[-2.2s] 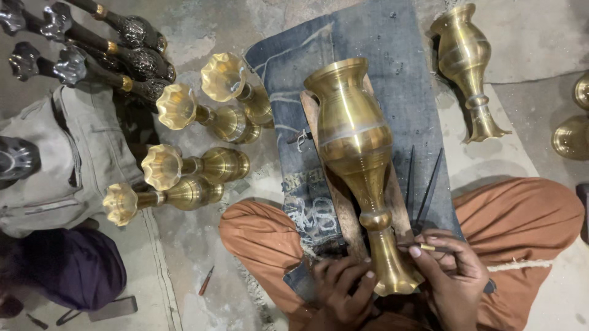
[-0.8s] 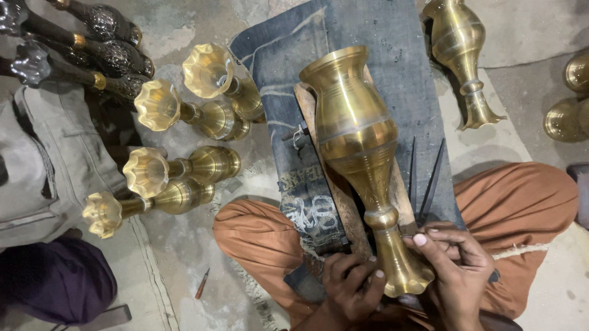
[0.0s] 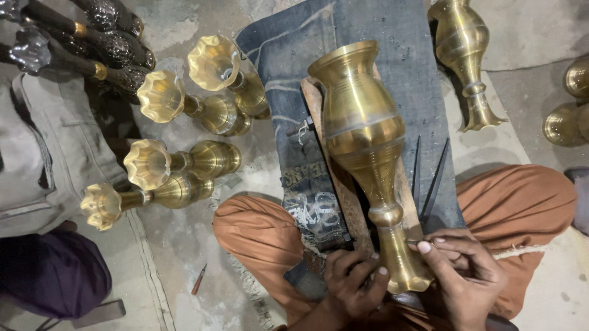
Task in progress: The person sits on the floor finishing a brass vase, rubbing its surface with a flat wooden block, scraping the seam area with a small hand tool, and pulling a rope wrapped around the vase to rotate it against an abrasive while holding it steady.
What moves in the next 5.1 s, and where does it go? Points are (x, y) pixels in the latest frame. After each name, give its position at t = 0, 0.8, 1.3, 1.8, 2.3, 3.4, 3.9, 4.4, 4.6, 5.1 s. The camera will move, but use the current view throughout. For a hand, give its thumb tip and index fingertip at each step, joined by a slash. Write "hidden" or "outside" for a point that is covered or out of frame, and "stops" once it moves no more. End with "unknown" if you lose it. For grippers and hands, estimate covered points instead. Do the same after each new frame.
large brass vase: (368, 158) (376, 156) (380, 156) (385, 154) (386, 154) (378, 153) (380, 152) (382, 151) (384, 151) (389, 150)
small hand scraping tool: (436, 246) (442, 253) (442, 260) (438, 263) (441, 261) (440, 239) (441, 243) (442, 245) (443, 244) (440, 253)
left hand: (384, 274)/(384, 271) (392, 272)/(390, 270) (396, 271)/(395, 271) (398, 271)/(399, 270) (396, 273)/(399, 271) (393, 270)/(392, 268) (392, 270)/(394, 267) (396, 269)/(396, 267) (396, 270)/(397, 267) (401, 269)/(400, 268)
right hand: (428, 248)/(435, 244) (429, 256)/(441, 255) (427, 265)/(437, 264) (427, 265)/(434, 268) (434, 264)/(444, 261) (436, 241)/(444, 241) (434, 246)/(445, 243) (433, 248)/(444, 248) (431, 247)/(445, 247) (429, 256)/(443, 254)

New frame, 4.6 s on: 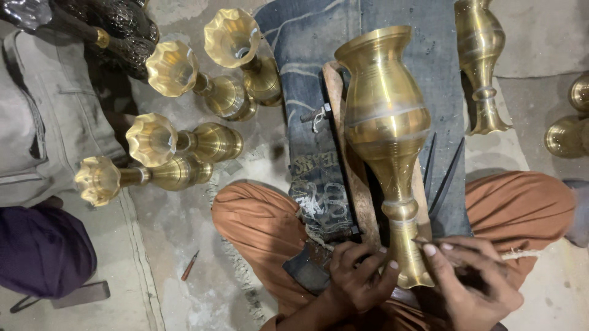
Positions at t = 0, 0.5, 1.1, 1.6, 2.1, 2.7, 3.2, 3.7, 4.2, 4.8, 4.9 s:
large brass vase: (389, 149) (394, 148) (393, 148) (385, 140) (370, 126) (366, 129) (366, 132) (365, 135) (363, 136) (368, 139) (369, 139)
small hand scraping tool: (441, 245) (438, 253) (436, 258) (463, 248) (444, 243) (434, 249) (436, 253) (445, 245) (443, 254) (447, 215) (434, 212)
left hand: (392, 267)/(394, 264) (397, 266)/(398, 265) (394, 264)/(398, 262) (393, 268)/(394, 258) (365, 241)/(363, 231) (357, 238)/(359, 228) (363, 247)/(366, 233) (374, 252)/(377, 245) (367, 250)/(370, 246) (371, 248)/(373, 242) (373, 247)/(375, 243)
right hand: (428, 247)/(443, 248) (427, 255)/(441, 253) (420, 258)/(431, 254) (453, 248)/(452, 228) (413, 238)/(419, 223) (405, 254)/(411, 228) (428, 240)/(411, 228) (423, 246)/(417, 234) (421, 262)/(416, 240) (443, 225)/(451, 199) (430, 221)/(440, 198)

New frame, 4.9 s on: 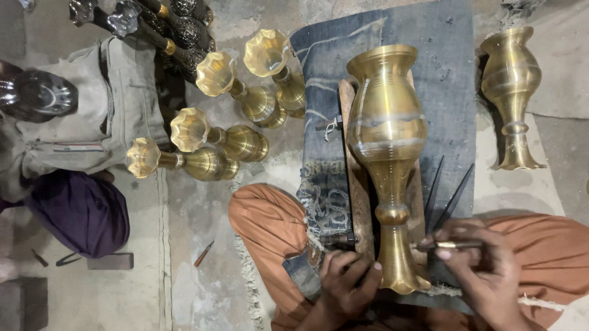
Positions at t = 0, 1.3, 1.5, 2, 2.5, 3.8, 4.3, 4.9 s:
large brass vase: (388, 161) (389, 158) (390, 158) (390, 158) (390, 158) (397, 155) (408, 150) (415, 147)
small hand scraping tool: (448, 245) (432, 232) (432, 233) (433, 234) (432, 242) (469, 228) (452, 228) (441, 219)
left hand: (378, 271)/(380, 266) (377, 275)/(378, 266) (378, 273)/(380, 266) (377, 275)/(379, 267) (378, 276)/(380, 267) (393, 283)/(397, 270) (406, 283)/(410, 266) (419, 280)/(427, 270)
right hand: (443, 254)/(456, 231) (422, 239)/(430, 233) (423, 240)/(431, 233) (423, 241)/(432, 235) (426, 247)/(429, 240) (461, 235)/(466, 226) (453, 247)/(454, 217) (443, 238)/(439, 225)

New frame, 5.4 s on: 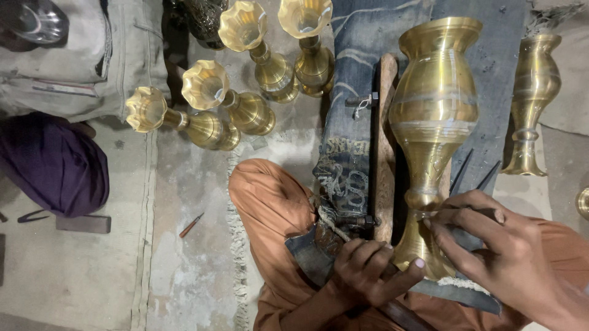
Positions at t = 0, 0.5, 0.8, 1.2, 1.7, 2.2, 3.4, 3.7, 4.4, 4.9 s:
large brass vase: (432, 141) (428, 142) (426, 142) (418, 141) (406, 141) (393, 142) (381, 142) (382, 142) (403, 140) (407, 140)
small hand scraping tool: (445, 215) (443, 217) (441, 218) (436, 217) (426, 213) (419, 216) (416, 213) (415, 213) (429, 211) (431, 212)
left hand: (408, 267)/(425, 260) (404, 269)/(418, 264) (397, 267)/(416, 262) (397, 264)/(409, 262) (382, 255)/(398, 258) (373, 252)/(385, 256) (364, 253)/(372, 252) (365, 250)/(374, 251) (379, 253)/(395, 253) (384, 253)/(400, 254)
right hand: (443, 231)/(444, 221) (441, 236)/(436, 221) (441, 236)/(437, 225) (431, 237)/(427, 222) (423, 233)/(418, 221) (418, 235)/(415, 220) (408, 230)/(412, 223) (411, 231)/(413, 222) (418, 227)/(419, 210) (418, 226)/(414, 221)

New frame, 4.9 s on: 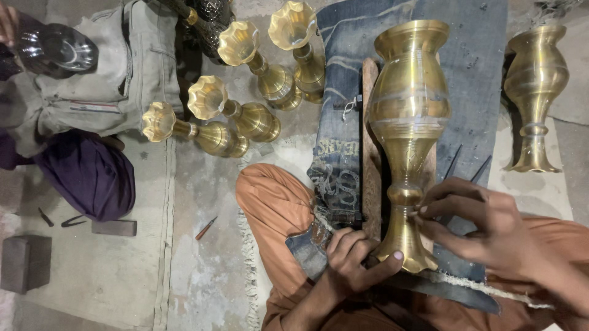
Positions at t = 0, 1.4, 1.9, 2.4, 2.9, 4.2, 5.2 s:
large brass vase: (409, 141) (389, 143) (384, 144) (383, 144) (390, 143) (391, 163) (395, 167)
small hand scraping tool: (433, 212) (419, 211) (418, 212) (419, 213) (446, 212) (437, 257) (441, 263)
left hand: (389, 256)/(403, 256) (374, 252)/(383, 254) (371, 254)/(379, 255) (370, 253)/(376, 252) (379, 254)/(391, 244) (366, 279)/(375, 266) (373, 286)/(378, 278)
right hand: (420, 227)/(415, 221) (412, 226)/(413, 215) (410, 226)/(411, 216) (411, 228)/(414, 220) (442, 221)/(447, 214) (427, 257)/(439, 250) (434, 265)/(441, 261)

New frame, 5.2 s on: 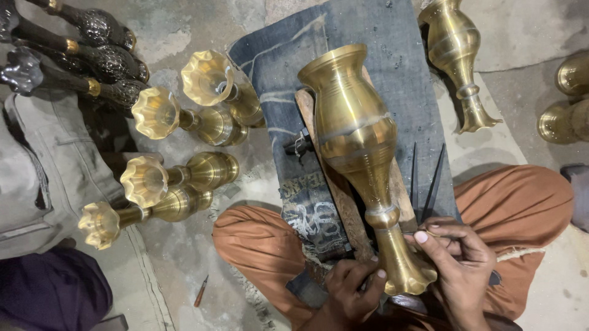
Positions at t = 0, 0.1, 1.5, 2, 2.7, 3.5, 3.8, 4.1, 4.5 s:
large brass vase: (360, 160) (359, 160) (368, 158) (370, 156) (374, 154) (376, 154) (374, 154) stops
small hand scraping tool: (432, 234) (432, 234) (437, 245) (438, 246) (439, 253) (431, 260) (445, 234) (439, 231) (438, 230)
left hand: (381, 280)/(384, 273) (381, 280)/(385, 273) (387, 280)/(390, 271) (389, 278)/(391, 268) stops
right hand: (426, 237)/(431, 231) (427, 239)/(432, 234) (432, 248)/(442, 244) (430, 251)/(441, 249) (428, 254)/(442, 254) (423, 266)/(427, 265) (433, 235)/(444, 232) (433, 235)/(441, 230) (432, 235)/(439, 229)

